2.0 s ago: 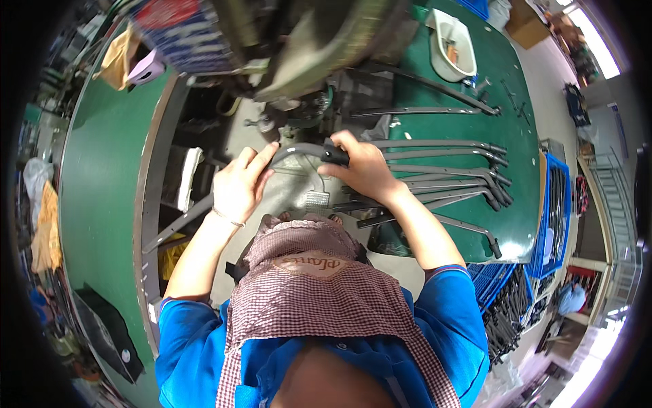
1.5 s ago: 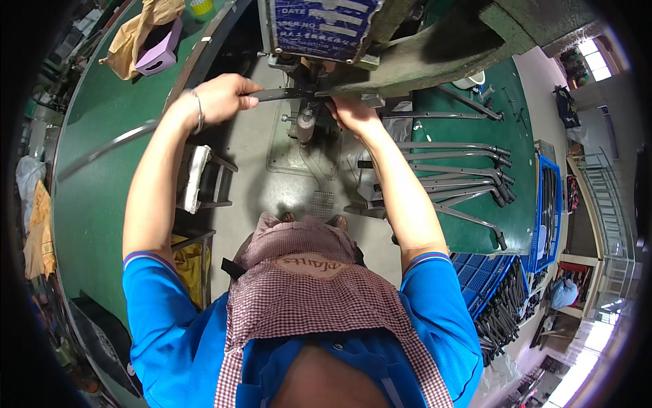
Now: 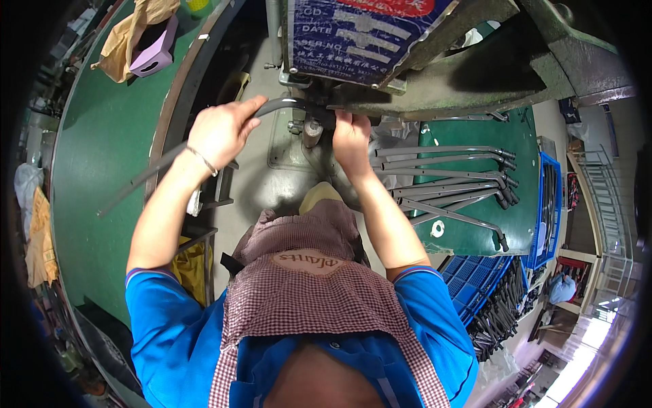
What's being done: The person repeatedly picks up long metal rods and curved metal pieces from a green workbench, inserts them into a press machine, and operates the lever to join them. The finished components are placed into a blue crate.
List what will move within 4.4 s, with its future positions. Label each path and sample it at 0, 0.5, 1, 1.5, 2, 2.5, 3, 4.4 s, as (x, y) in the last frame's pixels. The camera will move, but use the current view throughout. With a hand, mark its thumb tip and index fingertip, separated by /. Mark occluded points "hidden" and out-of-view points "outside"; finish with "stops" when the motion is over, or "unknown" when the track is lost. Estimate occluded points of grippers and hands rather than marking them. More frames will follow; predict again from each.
bent gray metal tube with black end fitting: (229, 125) (232, 132) (252, 123) (431, 150) (451, 150) hidden hidden hidden
bent gray metal tube with black end fitting: (464, 97) (464, 97) (464, 97) (464, 97) (454, 99) (452, 150) (286, 174) (234, 131)
left hand: (255, 122)/(263, 100) (255, 128)/(259, 107) (241, 145)/(252, 106) (401, 159)/(403, 145) (437, 159)/(443, 142) (448, 160)/(449, 142) (321, 174)/(326, 147) (267, 122)/(269, 103)
right hand: (334, 110)/(335, 103) (335, 105)/(336, 100) (340, 108)/(336, 106) (499, 139)/(500, 138) (485, 119)/(483, 113) (488, 154)/(507, 128) (360, 172)/(366, 141) (333, 108)/(333, 105)

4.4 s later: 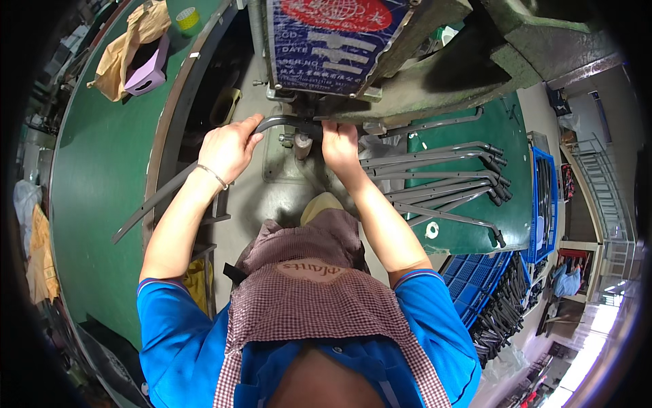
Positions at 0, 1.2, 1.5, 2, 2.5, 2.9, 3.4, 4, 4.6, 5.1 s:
bent gray metal tube with black end fitting: (229, 145) (378, 154) (440, 154) hidden hidden hidden hidden hidden hidden hidden
bent gray metal tube with black end fitting: (433, 124) (433, 124) (433, 124) (435, 132) (376, 164) (262, 184) (193, 126) (200, 123) (224, 148) (223, 145)
left hand: (260, 136)/(261, 117) (304, 187)/(307, 168) (413, 175)/(416, 162) (433, 145)/(450, 121) (373, 179)/(370, 166) (290, 171)/(300, 144) (259, 111)/(266, 108) (265, 113)/(271, 109) (263, 130)/(263, 115) (259, 131)/(259, 114)
right hand: (323, 119)/(322, 116) (457, 149)/(447, 145) (491, 143)/(493, 139) (441, 136)/(439, 128) (436, 153)/(451, 148) (353, 158)/(353, 143) (319, 108)/(319, 115) (320, 117)/(321, 118) (325, 115)/(322, 109) (308, 129)/(310, 122)

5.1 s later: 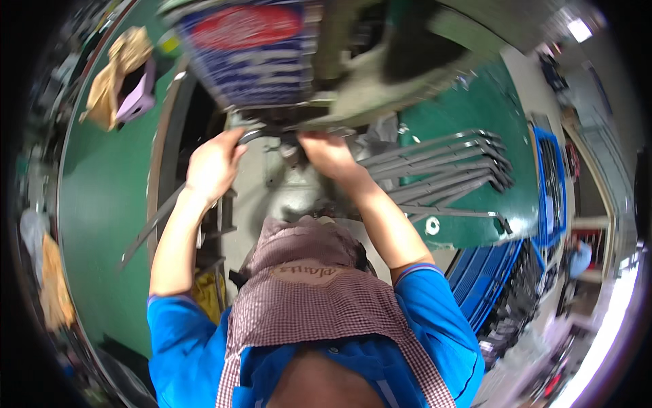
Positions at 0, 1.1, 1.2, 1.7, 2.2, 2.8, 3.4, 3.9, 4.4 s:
bent gray metal tube with black end fitting: (211, 165) (425, 175) (428, 176) hidden hidden hidden hidden hidden hidden
small bundle of bent gray tubes: (430, 173) (454, 160) (456, 161) (448, 169) (478, 195) (542, 192) (530, 164) (509, 168) (542, 184)
left hand: (242, 147)/(240, 130) (452, 190)/(462, 174) (456, 191)/(469, 173) (461, 208)/(463, 209) (472, 198)/(462, 195) (537, 188)/(531, 186) (524, 159)/(520, 162) (500, 180)/(493, 174) (542, 182)/(545, 177)
right hand: (289, 139)/(291, 131) (491, 191)/(498, 185) (493, 192)/(500, 184) (446, 147)/(443, 125) (489, 217)/(472, 186) (539, 213)/(534, 193) (529, 168)/(525, 162) (494, 180)/(499, 174) (504, 234)/(506, 230)

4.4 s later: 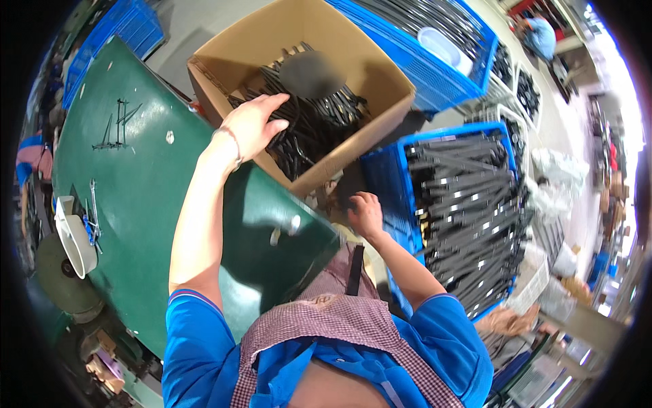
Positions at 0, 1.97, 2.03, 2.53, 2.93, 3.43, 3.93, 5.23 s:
large bundle of bent gray tubes: hidden (354, 365) (354, 365) (358, 369) (352, 367) (356, 369) (358, 370) (368, 366)
left hand: (284, 126)/(288, 99) (344, 319)/(340, 318) (343, 316)/(339, 315) (355, 363)/(356, 359) (351, 369)/(362, 356) (356, 371)/(366, 362) (353, 375)/(367, 369) (370, 361)/(367, 358)
right hand: (350, 210)/(352, 199) (331, 354)/(330, 353) (327, 351)/(326, 349) (355, 389)/(360, 390) (352, 378)/(341, 377) (355, 376)/(349, 377) (353, 379)/(350, 373) (363, 375)/(360, 371)

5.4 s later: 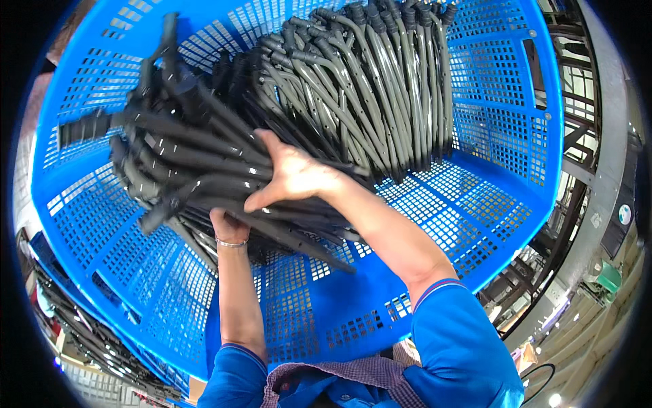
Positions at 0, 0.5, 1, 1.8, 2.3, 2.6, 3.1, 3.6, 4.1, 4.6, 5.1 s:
large bundle of bent gray tubes: (224, 168) (140, 325) outside outside outside outside outside stops
left hand: (217, 199)/(230, 179) (148, 362)/(141, 320) outside outside outside outside outside outside outside outside outside
right hand: (253, 207)/(262, 132) outside/(130, 312) unknown

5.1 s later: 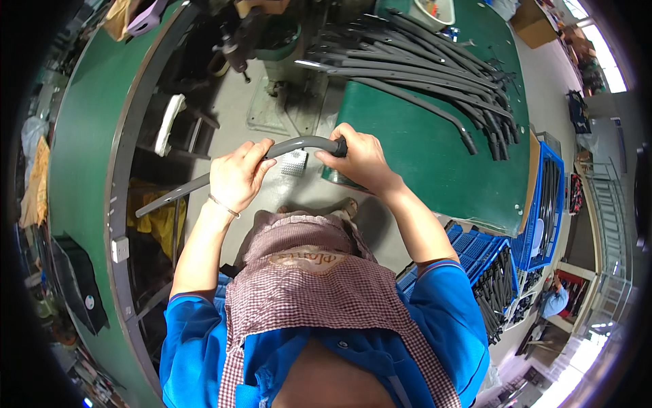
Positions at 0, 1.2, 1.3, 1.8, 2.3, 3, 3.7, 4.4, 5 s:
bent gray metal tube with black end fitting: (244, 163) (160, 94) (157, 92) (157, 64) (158, 23) (165, 45) (166, 57) (164, 57) (321, 109)
left hand: (273, 162)/(270, 143) (186, 84)/(177, 73) (181, 80)/(174, 69) (178, 51)/(179, 37) (193, 20)/(190, 23) (188, 36)/(190, 28) (187, 46)/(188, 36) (181, 51)/(182, 38) (295, 113)/(306, 97)
right hand: (321, 158)/(335, 140) (233, 80)/(248, 70) (229, 77)/(241, 66) (240, 38)/(245, 36) (253, 16)/(252, 26) (254, 30)/(260, 26) (256, 33)/(260, 32) (227, 49)/(246, 41) (399, 147)/(408, 144)

